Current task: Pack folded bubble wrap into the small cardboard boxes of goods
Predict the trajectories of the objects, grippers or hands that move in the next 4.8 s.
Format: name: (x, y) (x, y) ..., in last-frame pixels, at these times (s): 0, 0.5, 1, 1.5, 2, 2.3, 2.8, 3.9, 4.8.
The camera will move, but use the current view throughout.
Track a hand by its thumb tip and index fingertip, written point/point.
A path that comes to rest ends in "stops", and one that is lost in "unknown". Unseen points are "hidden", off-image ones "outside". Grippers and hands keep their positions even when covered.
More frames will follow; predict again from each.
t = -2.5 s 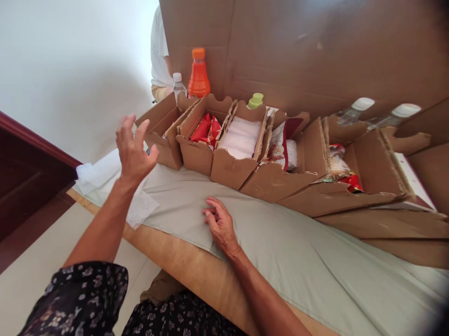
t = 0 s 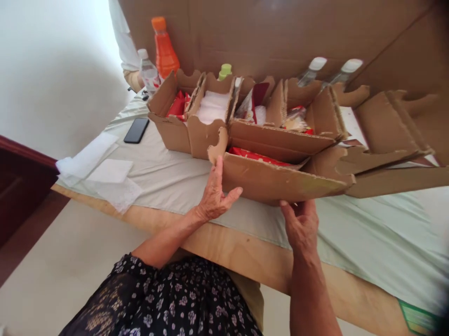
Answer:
strip of bubble wrap: (114, 183) (114, 183) (112, 187) (109, 200) (171, 211) (179, 213) (181, 209) (182, 200) (180, 199)
left hand: (240, 191)/(220, 159) (125, 194)/(117, 183) (97, 171)/(101, 171) (17, 216)/(41, 185) (154, 154)/(153, 157) (170, 174)/(168, 156) (165, 248)/(172, 243) (172, 234)/(169, 214) (169, 225)/(175, 219)
right hand: (281, 199)/(289, 191) (266, 223)/(276, 210) (267, 223)/(267, 215) (176, 270)/(190, 196) (173, 258)/(173, 263) (179, 246)/(183, 229) (191, 238)/(197, 219) (190, 236)/(183, 232) (188, 227)/(183, 218)

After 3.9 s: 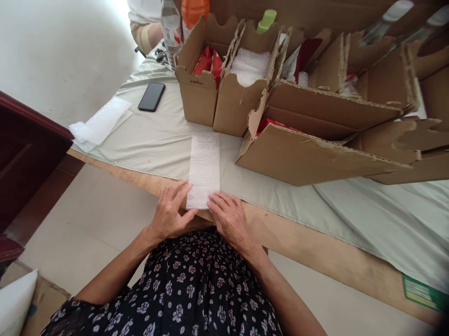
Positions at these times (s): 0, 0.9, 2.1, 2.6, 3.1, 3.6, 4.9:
strip of bubble wrap: (204, 173) (203, 172) (204, 180) (202, 176) (202, 176) (215, 197) (283, 139)
left hand: (195, 204)/(194, 185) (193, 196)/(198, 191) (193, 188)/(198, 183) (194, 181)/(197, 170) (192, 188)/(190, 179) (213, 200)/(212, 184) (256, 159)/(271, 157)
right hand: (213, 207)/(205, 203) (213, 199)/(207, 190) (218, 190)/(212, 185) (211, 184)/(207, 173) (210, 181)/(207, 172) (228, 209)/(226, 190) (296, 136)/(288, 137)

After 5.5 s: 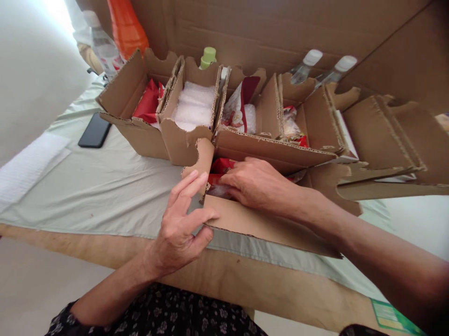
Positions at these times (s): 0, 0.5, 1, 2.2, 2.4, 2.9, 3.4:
small cardboard box of red snack packets: (270, 201) (270, 201) (292, 196) (41, 190) (43, 184) (54, 172) (80, 124)
left hand: (202, 217)/(217, 216) (207, 208)/(186, 167) (222, 234)/(209, 193) (78, 240)/(43, 232) (69, 226)/(23, 219) (88, 205)/(18, 196) (117, 163)/(52, 143)
right hand: (231, 185)/(229, 190) (362, 231)/(382, 205) (303, 244)/(302, 231) (126, 173)/(120, 147) (140, 188)/(131, 165) (123, 187)/(116, 155) (137, 177)/(131, 159)

